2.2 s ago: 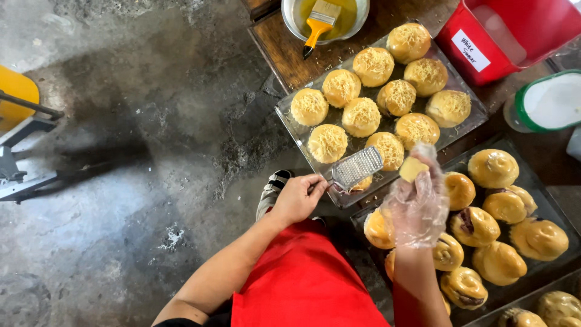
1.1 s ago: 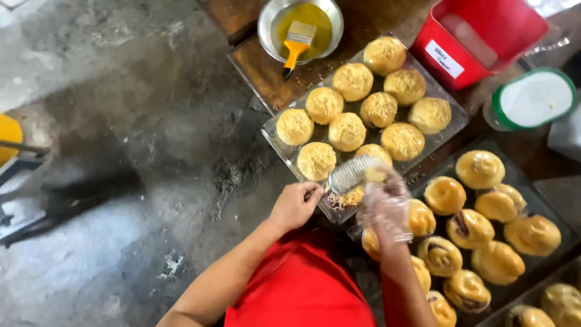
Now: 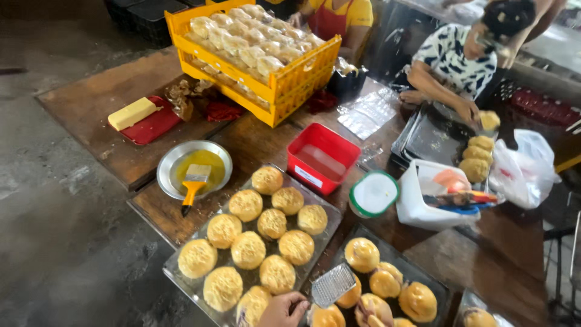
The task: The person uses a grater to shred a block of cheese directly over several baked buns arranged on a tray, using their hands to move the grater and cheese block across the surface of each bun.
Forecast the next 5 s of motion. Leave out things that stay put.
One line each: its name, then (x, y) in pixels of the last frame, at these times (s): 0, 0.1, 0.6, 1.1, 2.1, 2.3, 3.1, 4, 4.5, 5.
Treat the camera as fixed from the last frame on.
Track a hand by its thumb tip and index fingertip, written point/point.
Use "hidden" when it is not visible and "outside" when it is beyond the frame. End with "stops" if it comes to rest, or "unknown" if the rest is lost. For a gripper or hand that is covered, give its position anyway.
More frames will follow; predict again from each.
small metal hand grater: (332, 285) (339, 286) (346, 287) (335, 287) (346, 273) (358, 248) (375, 253) (371, 251) (374, 251) (378, 249)
small block of cheese: (375, 322) (380, 323) (382, 316) (384, 319) (405, 319) (432, 294) (387, 252) (382, 247) (386, 249) (390, 248)
left hand: (306, 302)/(306, 302) (311, 308)/(311, 309) (320, 311)/(319, 311) (312, 311)/(311, 311) (324, 288)/(324, 290) (338, 267)/(334, 269) (361, 265)/(358, 267) (360, 262)/(357, 264) (362, 261)/(360, 262) (364, 261)/(362, 262)
right hand: (383, 275)/(385, 259) (394, 292)/(393, 274) (387, 309)/(383, 292) (395, 320)/(389, 298) (410, 323)/(404, 309) (425, 314)/(426, 301) (383, 255)/(387, 243) (378, 247)/(380, 238) (380, 250)/(384, 239) (385, 249)/(390, 241)

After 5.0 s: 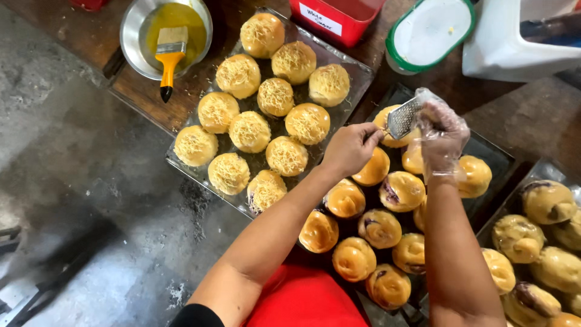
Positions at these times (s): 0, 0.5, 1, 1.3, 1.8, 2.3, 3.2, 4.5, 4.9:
small metal hand grater: (405, 118) (410, 107) (408, 107) (411, 107) (401, 120) (359, 168) (357, 143) (372, 159) (374, 163)
small block of cheese: (427, 113) (436, 115) (414, 115) (454, 110) (429, 125) hidden hidden hidden hidden
left hand: (383, 136)/(381, 136) (381, 129)/(378, 130) (383, 127)/(382, 128) (381, 127)/(379, 129) (371, 135)/(368, 136) (340, 186)/(341, 186) (361, 136)/(353, 137) (348, 174)/(345, 175) (350, 177)/(348, 174)
right hand: (418, 115)/(428, 103) (439, 120)/(444, 106) (406, 114)/(416, 101) (442, 114)/(449, 104) (421, 123)/(425, 111) (374, 165)/(375, 155) (381, 161)/(385, 151) (388, 153)/(392, 142) (380, 165)/(373, 153)

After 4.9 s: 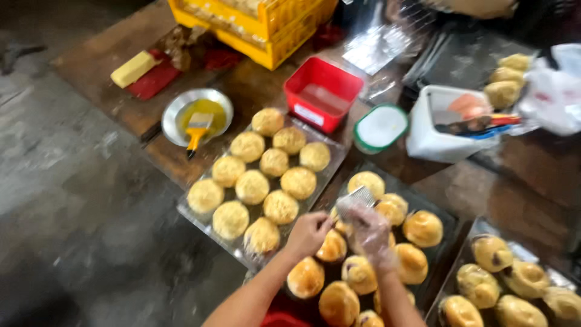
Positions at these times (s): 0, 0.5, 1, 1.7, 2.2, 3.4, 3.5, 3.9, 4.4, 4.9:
small metal hand grater: (354, 202) (362, 187) (361, 187) (360, 190) (347, 210) (341, 232) (339, 229) (336, 227) stops
small block of cheese: hidden (361, 199) (365, 196) (383, 190) (360, 215) hidden hidden hidden (338, 227) (336, 231)
left hand: (335, 212)/(334, 211) (337, 206)/(336, 206) (337, 203)/(336, 204) (341, 201)/(339, 200) (326, 223)/(326, 222) (318, 254)/(319, 251) (318, 253)/(317, 250) (318, 247)/(318, 246) stops
right hand: (358, 203)/(353, 193) (361, 203)/(365, 194) (366, 199)/(369, 188) (372, 200)/(374, 187) (366, 224)/(367, 208) (334, 260)/(324, 240) (334, 258)/(320, 239) (344, 250)/(324, 231) (342, 233)/(337, 217) (337, 237)/(327, 225)

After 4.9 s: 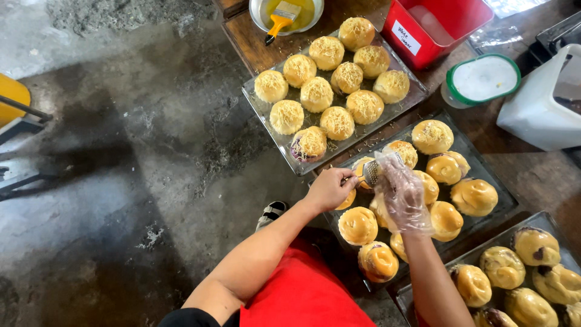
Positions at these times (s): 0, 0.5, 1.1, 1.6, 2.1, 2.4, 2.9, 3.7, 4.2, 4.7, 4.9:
small metal hand grater: (378, 171) (386, 168) (384, 163) (382, 166) (391, 158) (383, 161) (390, 159) (380, 162) (389, 162) (388, 161) (393, 158)
small block of cheese: (385, 169) hidden hidden hidden hidden hidden hidden hidden hidden (411, 164) (430, 164)
left hand: (357, 181)/(356, 180) (356, 180)/(357, 181) (356, 175)/(357, 177) (357, 179)/(358, 184) (361, 172)/(359, 173) stops
right hand: (382, 176)/(379, 159) (374, 194)/(368, 169) (379, 186)/(377, 158) (388, 187)/(373, 170) (387, 181)/(374, 157) (401, 171)/(381, 152) (394, 177)/(376, 154) (400, 174)/(382, 149) (416, 166)/(424, 148) (405, 161)/(406, 156) (418, 164)/(420, 153)

